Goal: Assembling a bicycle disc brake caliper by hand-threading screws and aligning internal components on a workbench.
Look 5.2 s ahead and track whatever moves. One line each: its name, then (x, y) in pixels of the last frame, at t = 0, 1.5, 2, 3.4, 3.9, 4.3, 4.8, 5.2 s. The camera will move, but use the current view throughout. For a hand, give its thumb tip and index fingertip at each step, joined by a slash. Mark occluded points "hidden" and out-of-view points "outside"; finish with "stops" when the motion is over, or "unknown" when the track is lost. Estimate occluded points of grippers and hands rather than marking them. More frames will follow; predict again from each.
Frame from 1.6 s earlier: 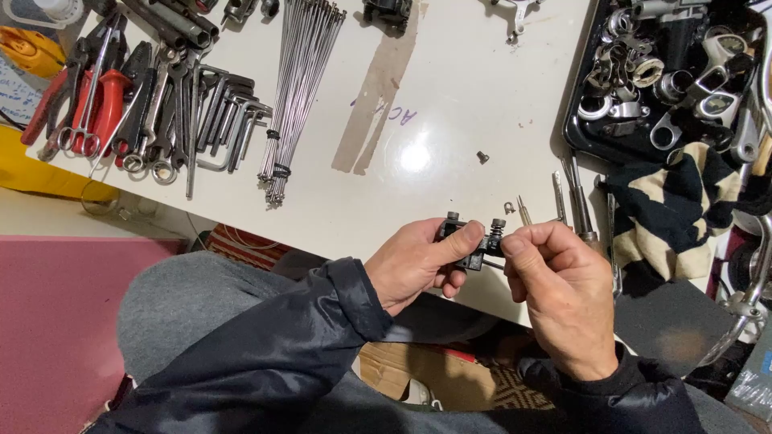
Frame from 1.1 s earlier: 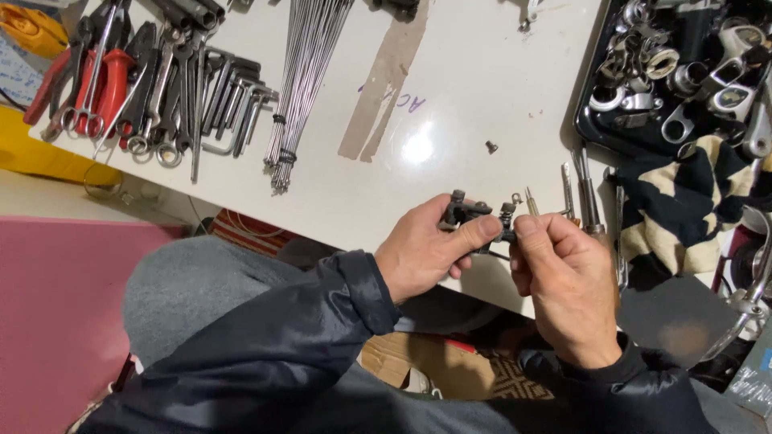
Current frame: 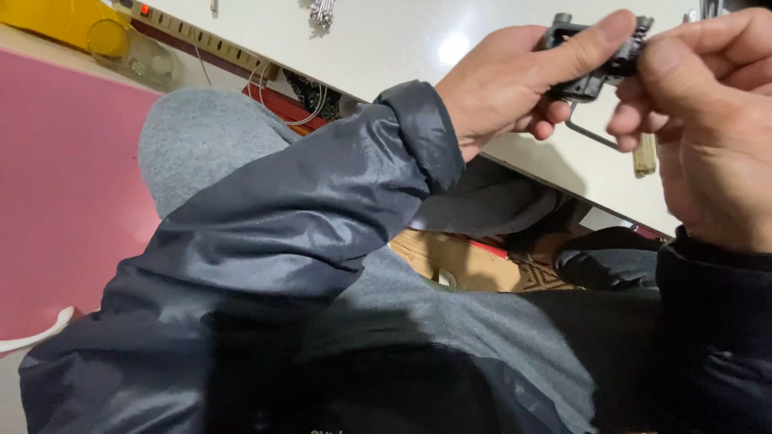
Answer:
black disc brake caliper: (586, 58) (564, 96) (567, 105) (578, 81) (586, 77) (587, 81) (595, 77) (591, 75)
black barrel adjuster screw: (637, 58) (648, 57) (623, 75) (645, 67) (634, 74) (640, 75) (640, 80) (633, 80)
left hand: (623, 29)/(593, 85) (602, 58)/(599, 55) (616, 53)/(607, 78) (614, 27)/(615, 63) (616, 36)/(608, 60) (613, 47)/(608, 66) (626, 40)/(616, 68) (629, 40)/(612, 68)
right hand: (653, 37)/(663, 45) (659, 52)/(660, 49) (636, 73)/(622, 56) (661, 81)/(657, 54) (653, 82)/(645, 63) (661, 76)/(656, 66) (666, 74)/(661, 81) (656, 77)/(654, 85)

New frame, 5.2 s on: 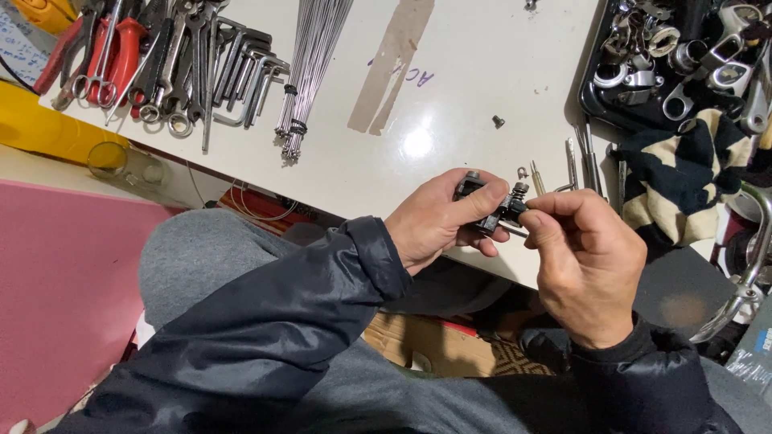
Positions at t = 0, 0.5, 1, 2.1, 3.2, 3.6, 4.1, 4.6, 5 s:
black barrel adjuster screw: (517, 209) (520, 202) (516, 209) (527, 218) stops
left hand: (504, 187)/(505, 197) (502, 184)/(509, 199) (499, 182)/(512, 205) (508, 198)/(498, 186) (504, 188)/(498, 188) (505, 193)/(497, 184) (511, 203)/(499, 187) (506, 190)/(499, 185) (510, 197)/(500, 182)
right hand: (531, 208)/(532, 212) (533, 202)/(533, 195) (529, 207)/(535, 210) (544, 198)/(535, 247) (547, 209)/(540, 198) (539, 211)/(533, 216) (550, 189)/(534, 248) (538, 218)/(535, 211) (543, 197)/(531, 247)

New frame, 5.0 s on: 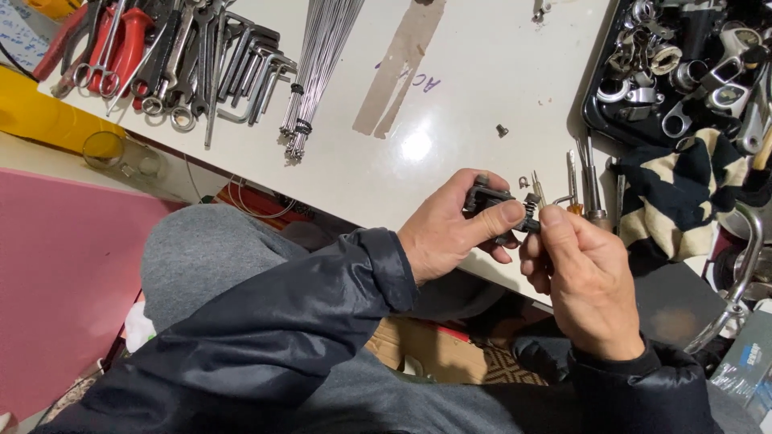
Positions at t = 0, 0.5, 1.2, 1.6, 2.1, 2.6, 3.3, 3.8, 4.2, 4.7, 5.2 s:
right hand: (549, 208)/(534, 256) (549, 219)/(542, 255) (552, 215)/(536, 250) (541, 228)/(543, 227) (538, 232)/(544, 225) (545, 223)/(535, 253) (541, 231)/(539, 232) (528, 237)/(536, 221) (532, 229)/(551, 216) (524, 234)/(543, 221) (524, 227)/(530, 224)

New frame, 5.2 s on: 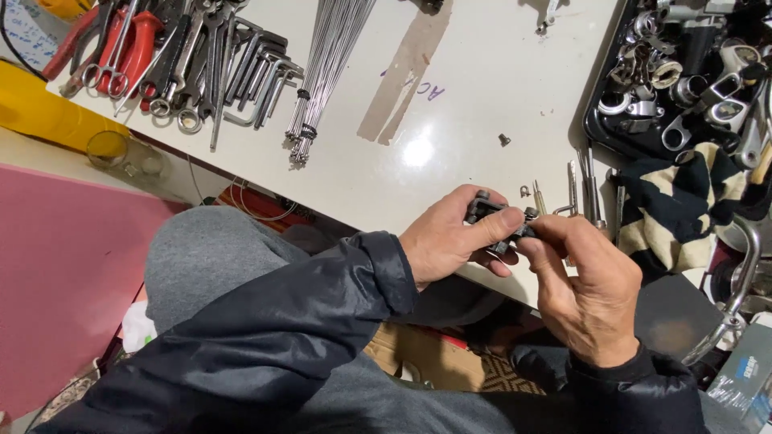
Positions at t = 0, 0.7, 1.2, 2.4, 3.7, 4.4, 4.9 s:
black disc brake caliper: (496, 224) (497, 225) (497, 226) (497, 227) (499, 226) (510, 212) (511, 210)
black barrel adjuster screw: (528, 231) (532, 234) (530, 229) (534, 232) (535, 230) (541, 224) (546, 220)
left hand: (516, 214)/(507, 211) (516, 214)/(507, 212) (517, 214)/(509, 214) (519, 217)/(514, 221) (521, 222)/(513, 212) (520, 244)/(532, 171) (526, 263)/(517, 176)
right hand: (527, 237)/(533, 234) (524, 238)/(541, 223) (528, 235)/(537, 230) (527, 240)/(541, 223) (531, 235)/(536, 232) (537, 243)/(552, 189) (544, 240)/(560, 184)

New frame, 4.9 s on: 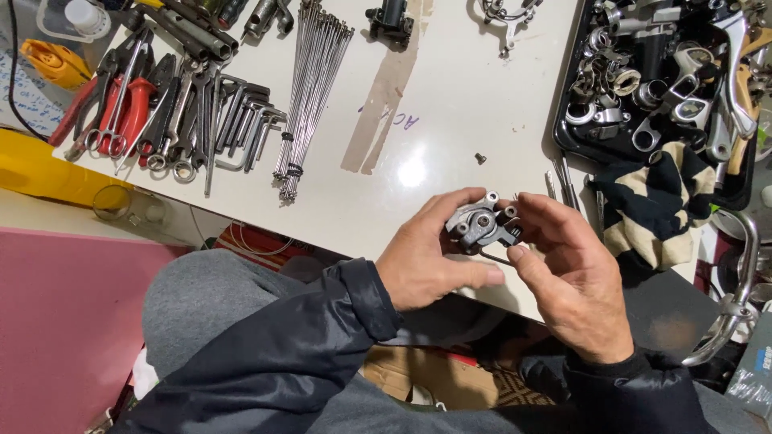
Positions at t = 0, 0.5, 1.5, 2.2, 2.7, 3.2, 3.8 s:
black disc brake caliper: (481, 225) (481, 223) (479, 228) (435, 197) (442, 197) (444, 193) (455, 200)
left hand: (499, 274)/(485, 192) (495, 264)/(484, 190) (467, 214)/(481, 198) (412, 181)/(431, 179) (422, 181)/(434, 179) (423, 175)/(437, 175) (437, 182)/(453, 185)
right hand: (513, 251)/(523, 197) (516, 243)/(518, 199) (501, 244)/(506, 207) (610, 343)/(614, 350) (721, 283)/(719, 283) (653, 258)/(654, 254) (495, 168)/(499, 144)

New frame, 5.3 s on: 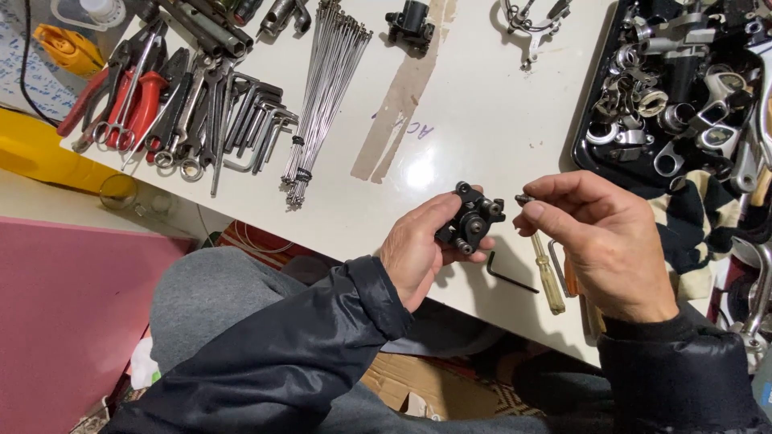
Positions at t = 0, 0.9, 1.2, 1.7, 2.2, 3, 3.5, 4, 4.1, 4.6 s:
black disc brake caliper: (470, 221) (467, 219) (442, 217) (444, 215) (438, 204) (432, 201) stops
small dark bolt: (523, 199) (528, 201) hidden hidden hidden (498, 232) stops
small metal tabbed washer: (516, 220) (516, 220) (516, 220) (517, 218) (515, 220) (506, 223) (500, 226) stops
left hand: (452, 198)/(480, 193) (458, 198)/(479, 189) (448, 199)/(446, 191) (459, 217)/(447, 206) (453, 206)/(434, 183) (492, 223)/(490, 230) (495, 225)/(496, 226) (495, 236)/(497, 230) (495, 237)/(499, 229) (491, 229)/(498, 223)
right hand: (529, 210)/(530, 193) (536, 205)/(531, 196) (550, 218)/(534, 215) (527, 221)/(525, 220) (523, 229)/(522, 225) (501, 244)/(496, 235) (501, 244)/(505, 223) (493, 248)/(505, 231) (491, 246)/(510, 227) (499, 238)/(512, 229)

